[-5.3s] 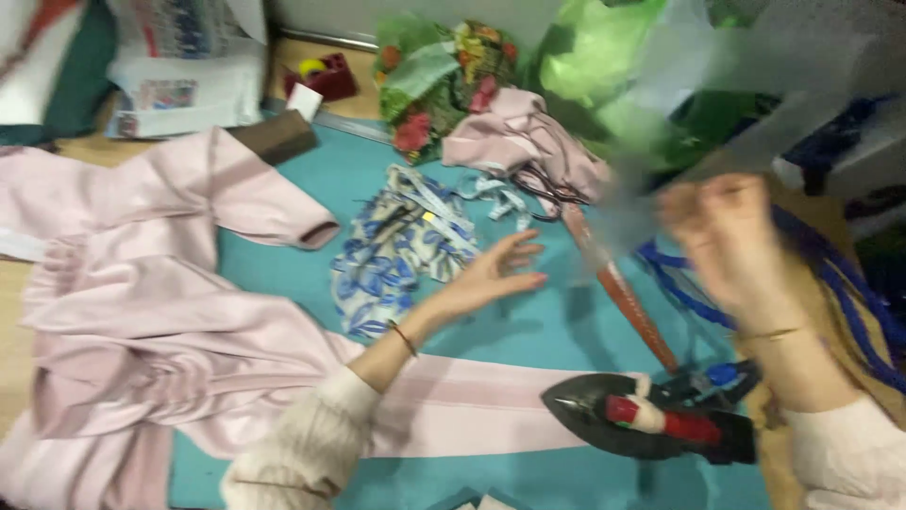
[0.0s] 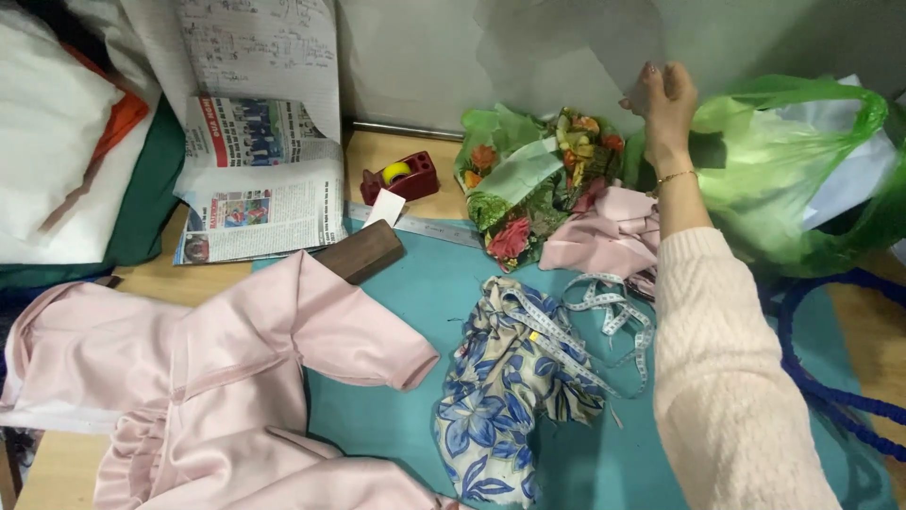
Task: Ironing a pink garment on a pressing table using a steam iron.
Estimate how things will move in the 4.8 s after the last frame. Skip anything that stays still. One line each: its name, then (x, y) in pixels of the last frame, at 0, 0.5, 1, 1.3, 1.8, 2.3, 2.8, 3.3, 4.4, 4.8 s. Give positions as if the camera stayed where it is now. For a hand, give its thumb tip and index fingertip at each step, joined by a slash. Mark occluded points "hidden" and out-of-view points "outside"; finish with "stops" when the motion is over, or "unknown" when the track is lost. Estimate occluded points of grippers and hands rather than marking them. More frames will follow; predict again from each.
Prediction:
white measuring tape: (595, 319) (595, 319) (595, 319) (640, 360) outside outside outside outside outside outside
translucent plastic curve template: (616, 40) (604, 55) (529, 78) (529, 78) hidden hidden hidden hidden hidden hidden
right hand: (650, 66)/(652, 86) (623, 76)/(632, 104) (569, 286)/(572, 245) (643, 355)/(645, 344) outside outside outside outside outside outside

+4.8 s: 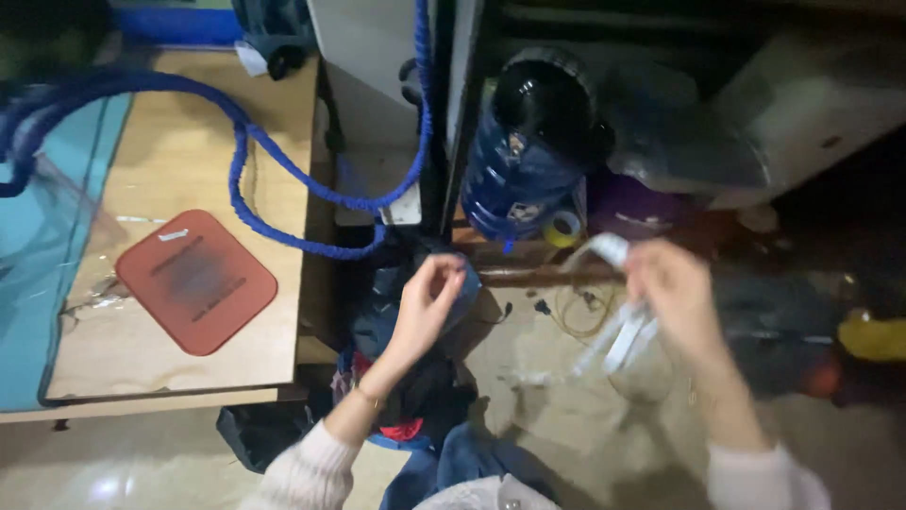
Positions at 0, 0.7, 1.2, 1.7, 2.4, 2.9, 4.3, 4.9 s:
white measuring tape: (620, 312) (533, 23) (507, 6) (478, 157) hidden hidden hidden hidden
left hand: (461, 277)/(462, 266) outside (382, 170)/(397, 171) (404, 444)/(405, 445) outside outside outside outside
right hand: (638, 268)/(624, 265) outside (597, 32)/outside (565, 33)/(545, 29) (300, 376)/(284, 356) outside/(100, 498) outside outside

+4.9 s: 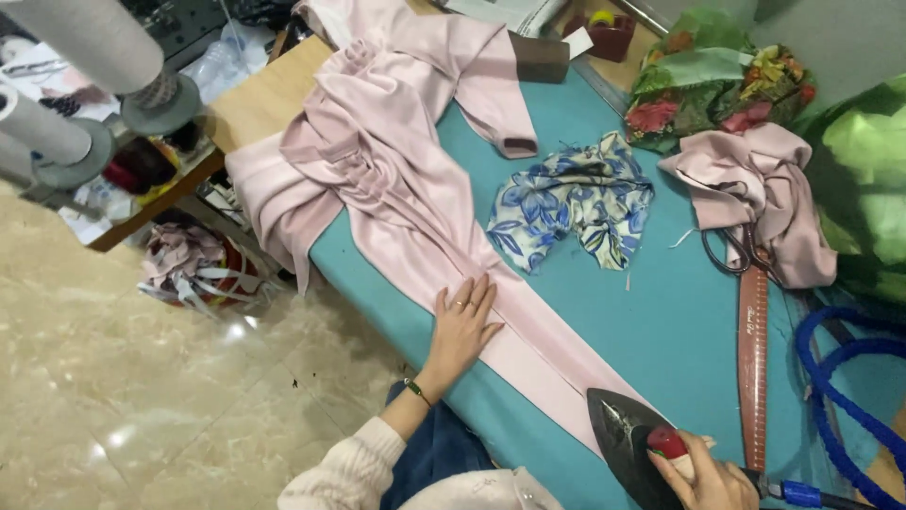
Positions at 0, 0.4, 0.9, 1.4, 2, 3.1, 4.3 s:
steam iron with red handle: (651, 453) (603, 420) (519, 327) (564, 382) (611, 425) (532, 334) (612, 425)
left hand: (503, 323)/(494, 284) (478, 313)/(479, 274) (450, 289)/(457, 266) (472, 318)/(479, 287) (499, 352)/(514, 310) (455, 311)/(465, 280) (505, 364)/(522, 324)
right hand: (654, 454)/(673, 437) (585, 393)/(609, 382) (486, 290)/(512, 277) (538, 351)/(562, 340) (582, 401)/(611, 391) (500, 300)/(528, 294) (582, 401)/(613, 396)

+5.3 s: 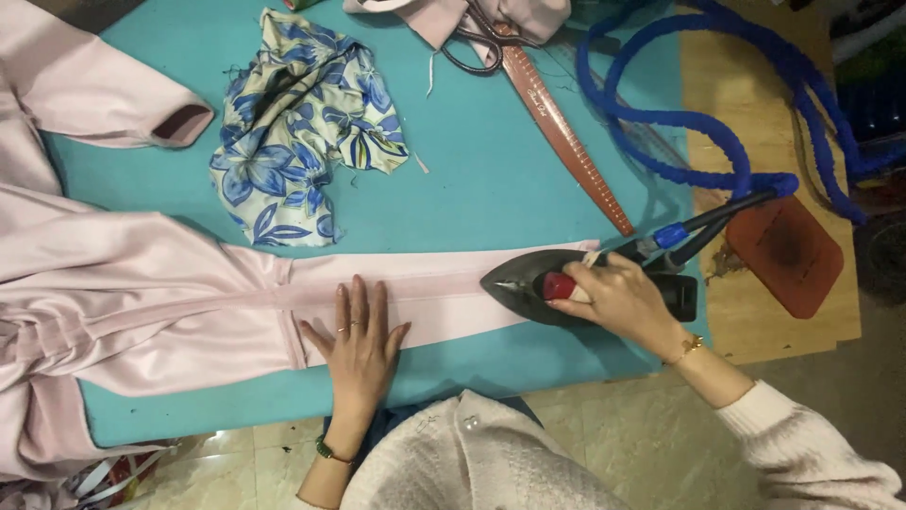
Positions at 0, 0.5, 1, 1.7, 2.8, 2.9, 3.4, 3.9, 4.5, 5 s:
steam iron with red handle: (583, 290) (549, 296) (579, 339) (591, 291) (674, 342) (682, 349) (682, 349) (682, 349) (667, 346) (531, 308)
pink long-sleeved garment: (99, 283) (99, 283) (99, 283) (99, 283) (99, 283) (99, 283) (85, 278) (36, 278) (42, 304) (42, 304)
left hand: (409, 321)/(381, 283) (377, 318)/(344, 286) (390, 321)/(361, 286) (425, 321)/(402, 280) (591, 270)/(586, 261) (593, 274)/(588, 265) (493, 305)/(489, 265) (463, 275)/(464, 277) (455, 341)/(446, 316) (452, 338)/(450, 319)
right hand: (552, 304)/(569, 277) (516, 306)/(535, 282) (551, 343)/(567, 318) (559, 303)/(582, 281) (663, 363)/(659, 321) (662, 337)/(661, 304) (537, 305)/(531, 297) (513, 191)/(514, 172) (654, 372)/(648, 337) (506, 303)/(535, 280)

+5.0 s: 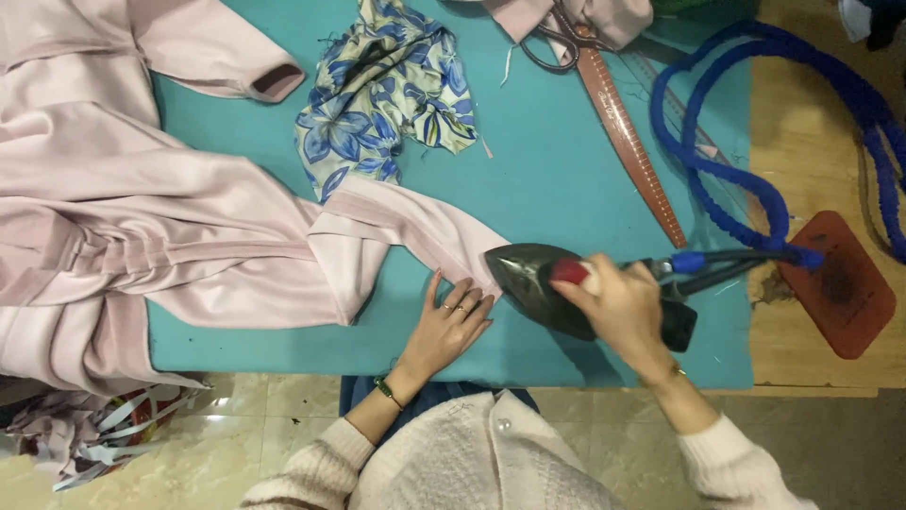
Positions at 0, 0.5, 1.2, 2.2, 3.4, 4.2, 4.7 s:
steam iron with red handle: (580, 295) (577, 295) (588, 300) (654, 310) (654, 310) (654, 310) hidden
pink long-sleeved garment: (142, 220) (142, 220) (142, 220) (141, 201) (103, 238) (114, 254) (180, 227)
left hand: (492, 319)/(492, 299) (490, 316)/(491, 302) (482, 310)/(483, 302) (511, 272)/(502, 271) (237, 301)/(225, 287) (158, 433)/(177, 418) (247, 294)/(181, 274)
right hand: (554, 289)/(584, 271) (539, 293)/(570, 276) (551, 298)/(583, 282) (637, 323)/(658, 282) (643, 155)/(680, 134) (425, 280)/(415, 263) (286, 90)/(307, 83)

